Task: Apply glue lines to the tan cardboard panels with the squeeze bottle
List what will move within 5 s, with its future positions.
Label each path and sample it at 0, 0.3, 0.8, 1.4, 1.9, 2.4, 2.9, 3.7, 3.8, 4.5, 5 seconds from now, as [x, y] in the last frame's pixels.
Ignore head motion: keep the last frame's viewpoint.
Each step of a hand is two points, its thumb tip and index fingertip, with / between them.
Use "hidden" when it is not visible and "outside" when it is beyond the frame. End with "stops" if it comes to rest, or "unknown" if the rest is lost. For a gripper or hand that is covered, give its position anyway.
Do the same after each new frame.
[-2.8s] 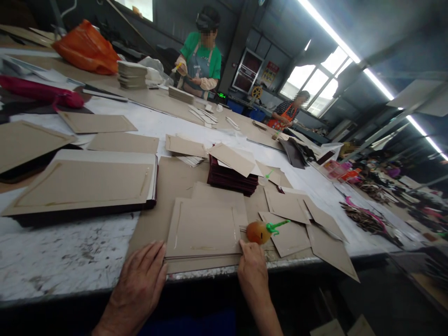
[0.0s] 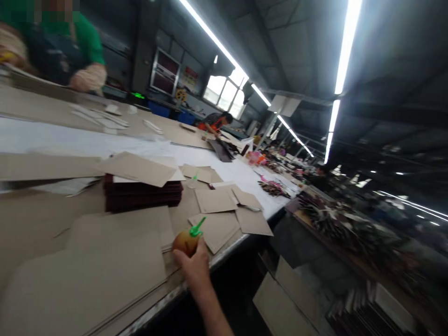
amber glue squeeze bottle with green nozzle: [186, 242] [186, 245] [150, 269] [89, 253] [86, 248] [80, 249] [75, 264] [72, 269] [72, 269] [75, 288] [76, 331]
right hand: [180, 252]/[195, 235] [178, 259]/[190, 236] [144, 286]/[158, 245] [93, 260]/[105, 237] [91, 254]/[95, 238] [87, 254]/[87, 244] [88, 268]/[85, 258] [85, 273]/[80, 265] [84, 271]/[80, 263] [86, 293]/[85, 281] [87, 333]/[85, 318]

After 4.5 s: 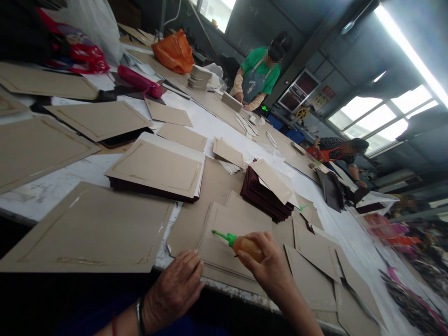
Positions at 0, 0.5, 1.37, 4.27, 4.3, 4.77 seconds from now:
amber glue squeeze bottle with green nozzle: [246, 246] [247, 276] [285, 301] [294, 263] [294, 263] [306, 314]
right hand: [242, 252]/[243, 243] [243, 280]/[243, 269] [279, 304]/[279, 294] [288, 266]/[293, 260] [288, 267]/[293, 261] [300, 318]/[299, 307]

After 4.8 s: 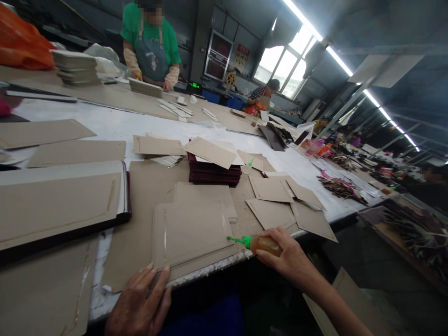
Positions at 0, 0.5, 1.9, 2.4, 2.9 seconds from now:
amber glue squeeze bottle with green nozzle: [263, 245] [228, 260] hidden hidden [245, 217]
right hand: [261, 251]/[259, 243] [225, 267]/[224, 254] unknown

